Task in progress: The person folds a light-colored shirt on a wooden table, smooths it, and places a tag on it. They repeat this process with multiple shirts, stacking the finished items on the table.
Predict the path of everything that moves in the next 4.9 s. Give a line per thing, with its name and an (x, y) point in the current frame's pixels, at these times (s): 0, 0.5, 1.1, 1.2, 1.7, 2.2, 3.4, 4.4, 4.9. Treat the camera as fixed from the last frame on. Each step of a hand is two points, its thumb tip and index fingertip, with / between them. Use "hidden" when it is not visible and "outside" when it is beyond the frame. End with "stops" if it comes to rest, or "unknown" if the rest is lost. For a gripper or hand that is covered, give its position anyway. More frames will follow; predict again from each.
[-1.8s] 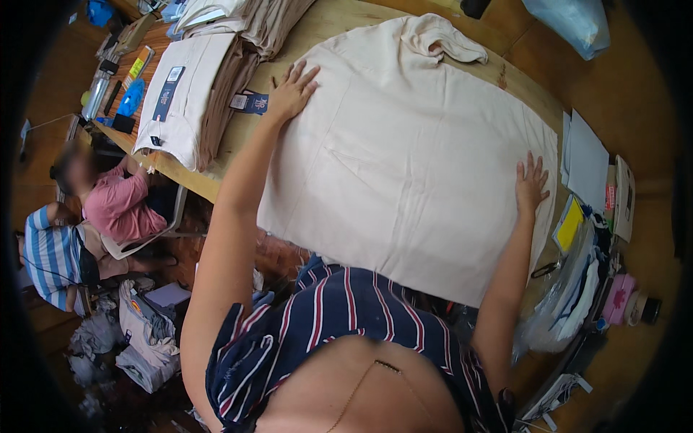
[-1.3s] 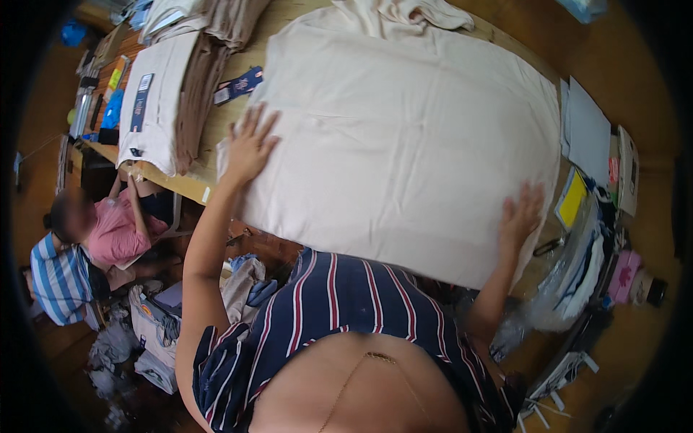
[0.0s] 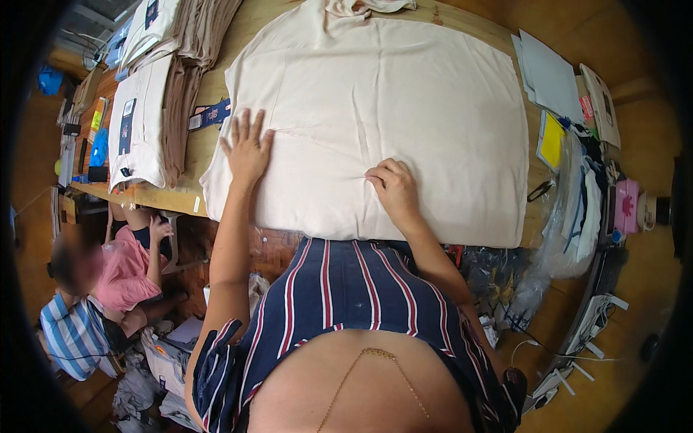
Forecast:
cream long-sleeved shirt: (374, 130) (374, 130) (374, 130) (374, 130) (374, 130) (372, 100) (370, 102) (355, 105) (362, 104)
grey cardboard sheet: (550, 76) (550, 76) (550, 76) (544, 70) (439, 74) (325, 159) (329, 160) (298, 142) (290, 137)
right hand: (374, 176)/(373, 171) (584, 273)/(588, 276) (556, 105)/(556, 100) (582, 111)/(583, 109) (529, 81)/(530, 80) (447, 80)/(455, 70) (388, 149)/(390, 122) (350, 133)/(351, 112) (345, 133)/(347, 113)

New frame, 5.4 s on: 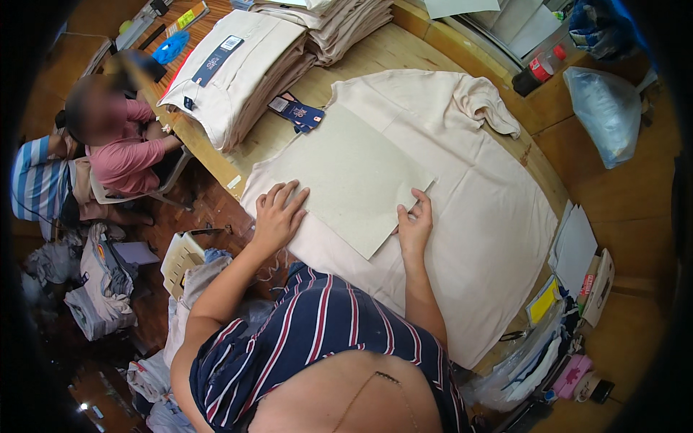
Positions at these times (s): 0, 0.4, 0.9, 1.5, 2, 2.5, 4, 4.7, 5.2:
cream long-sleeved shirt: (433, 206) (433, 206) (434, 196) (411, 240) (391, 225) (385, 228) (424, 243) (409, 246) (426, 256)
grey cardboard sheet: (352, 179) (353, 205) (353, 205) (353, 205) (353, 205) (353, 205) (353, 205) (353, 205) hidden
left hand: (302, 213)/(306, 191) (297, 209)/(298, 191) (410, 79)/(406, 68) (305, 176)/(326, 156) (303, 198)/(315, 181) (306, 196)/(314, 167) (351, 134)/(355, 107) (245, 272)/(250, 254) (303, 124)/(324, 124)
right hand: (400, 208)/(413, 191) (458, 210)/(468, 197) (553, 223)/(557, 215) (511, 333)/(514, 326) (486, 221)/(488, 204) (493, 124)/(492, 107) (511, 265)/(525, 254) (452, 367)/(451, 362) (534, 323)/(537, 313)

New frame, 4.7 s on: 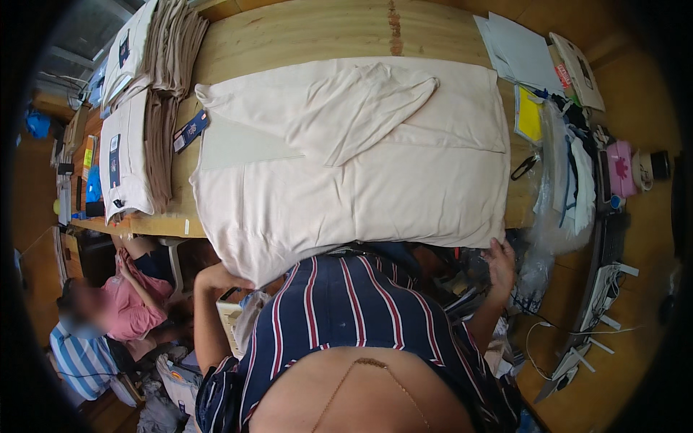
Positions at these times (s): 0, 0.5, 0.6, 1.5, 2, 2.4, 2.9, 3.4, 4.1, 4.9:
cream long-sleeved shirt: (352, 162) (346, 153) (346, 143) (295, 144) (306, 135) (290, 133) (312, 141) (308, 142) (344, 135) (326, 147)
left hand: (249, 288)/(247, 273) (188, 146)/(206, 133) (211, 122)/(223, 117) (216, 179)/(211, 166) (220, 175)/(219, 162) (230, 167)/(227, 147) (228, 166)/(226, 156) (212, 160)/(212, 148) (296, 147)/(294, 117) (396, 138)/(399, 120)
right hand: (495, 240)/(493, 236) (537, 141)/(532, 130) (508, 113)/(502, 107) (298, 36)/(295, 31) (333, 15)/(339, 2) outside (455, 104)/(445, 97) (448, 126)/(453, 97) (478, 129)/(493, 116) (466, 148)/(477, 139)

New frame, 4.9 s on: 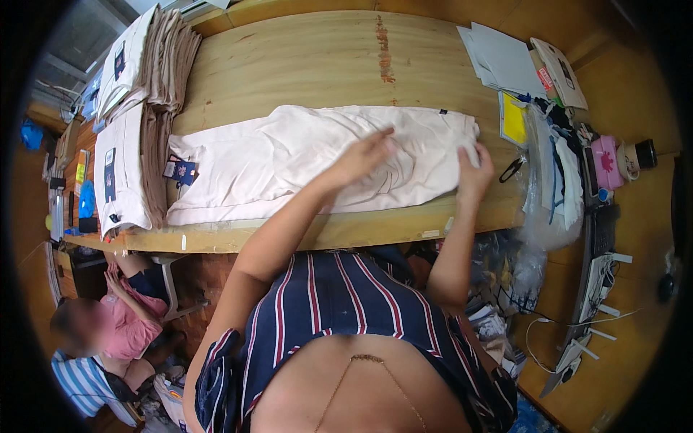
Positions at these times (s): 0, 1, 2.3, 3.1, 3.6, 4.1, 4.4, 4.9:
cream long-sleeved shirt: (319, 160) (289, 163) (285, 163) (290, 165) (285, 171) (291, 182) (321, 181) (315, 182)
left hand: (387, 149)/(388, 131) (387, 127)/(391, 115) (399, 112)/(390, 106) (409, 178)/(400, 134) (387, 210)/(391, 180) (364, 191)/(362, 174) (265, 195)/(265, 193) (240, 178)/(239, 184)
right hand: (454, 155)/(464, 145) (398, 150)/(399, 146) (403, 154)/(405, 146) (434, 159)/(433, 149) (395, 135)/(375, 124) (436, 113)/(431, 108) (307, 113)/(310, 113) (299, 102)/(304, 96)

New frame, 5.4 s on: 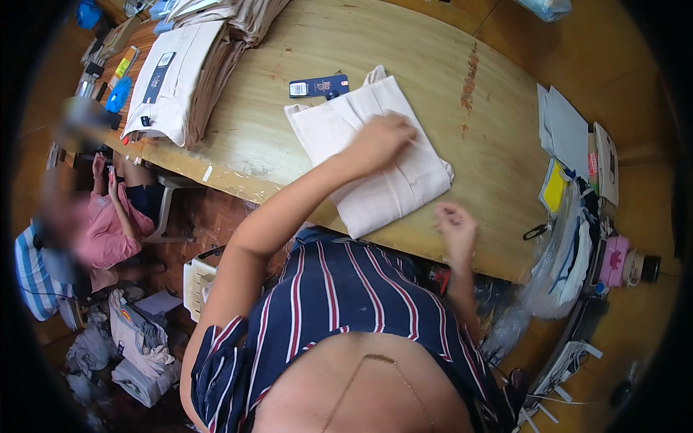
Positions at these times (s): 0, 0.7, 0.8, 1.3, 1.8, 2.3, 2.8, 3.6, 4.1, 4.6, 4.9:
cream long-sleeved shirt: (374, 157) (371, 149) (366, 150) (353, 158) (330, 148) (340, 152) (339, 157) (353, 163) (347, 86) (326, 139) (334, 135)
left hand: (396, 147)/(405, 132) (439, 144)/(431, 114) (436, 145)/(431, 114) (381, 233)/(390, 207) (323, 212)/(303, 199) (325, 194)/(302, 168) (303, 179)/(295, 178) (307, 115)/(295, 107) (274, 54)/(253, 29) (288, 217)/(294, 207) (283, 179)/(288, 169)
right hand: (439, 204)/(440, 199) (426, 186)/(432, 187) (419, 198)/(425, 198) (429, 139)/(432, 131) (407, 166)/(407, 166) (400, 167)/(404, 149) (398, 154)/(402, 135) (391, 112)/(382, 90) (414, 51)/(418, 17) (397, 192)/(386, 188) (395, 147)/(384, 133)

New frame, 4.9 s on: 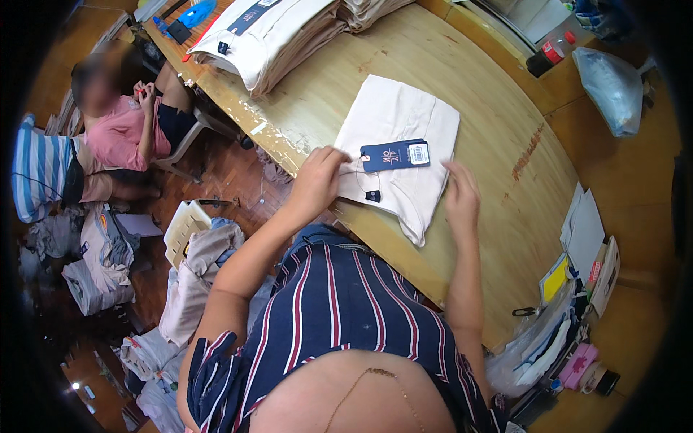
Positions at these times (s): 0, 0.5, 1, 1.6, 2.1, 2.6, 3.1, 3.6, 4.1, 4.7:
cream long-sleeved shirt: (397, 152) (391, 156) (392, 154) (255, 7) (272, 24) (265, 24) (257, 24) (249, 24) stops
navy hang tag: (395, 155) (416, 122) (253, 6) stops
cream long-sleeved shirt: hidden hidden hidden hidden hidden (328, 427) (331, 422) outside (367, 409) (313, 411)
left hand: (334, 170)/(342, 162) (329, 154)/(317, 139) (344, 180)/(313, 136) (199, 62)/(210, 29) (255, 9)/outside (345, 1)/outside (490, 301)/(525, 289) (330, 421)/(346, 427) (316, 298)/(341, 290) (251, 28)/outside
right hand: (444, 187)/(440, 169) (436, 136)/(429, 100) (431, 193)/(435, 180) (311, 50)/(316, 47) (273, 50)/(289, 44) (342, 382)/(346, 386) (280, 409)/(277, 404) outside (435, 429)/(445, 427) (543, 424)/(550, 431)

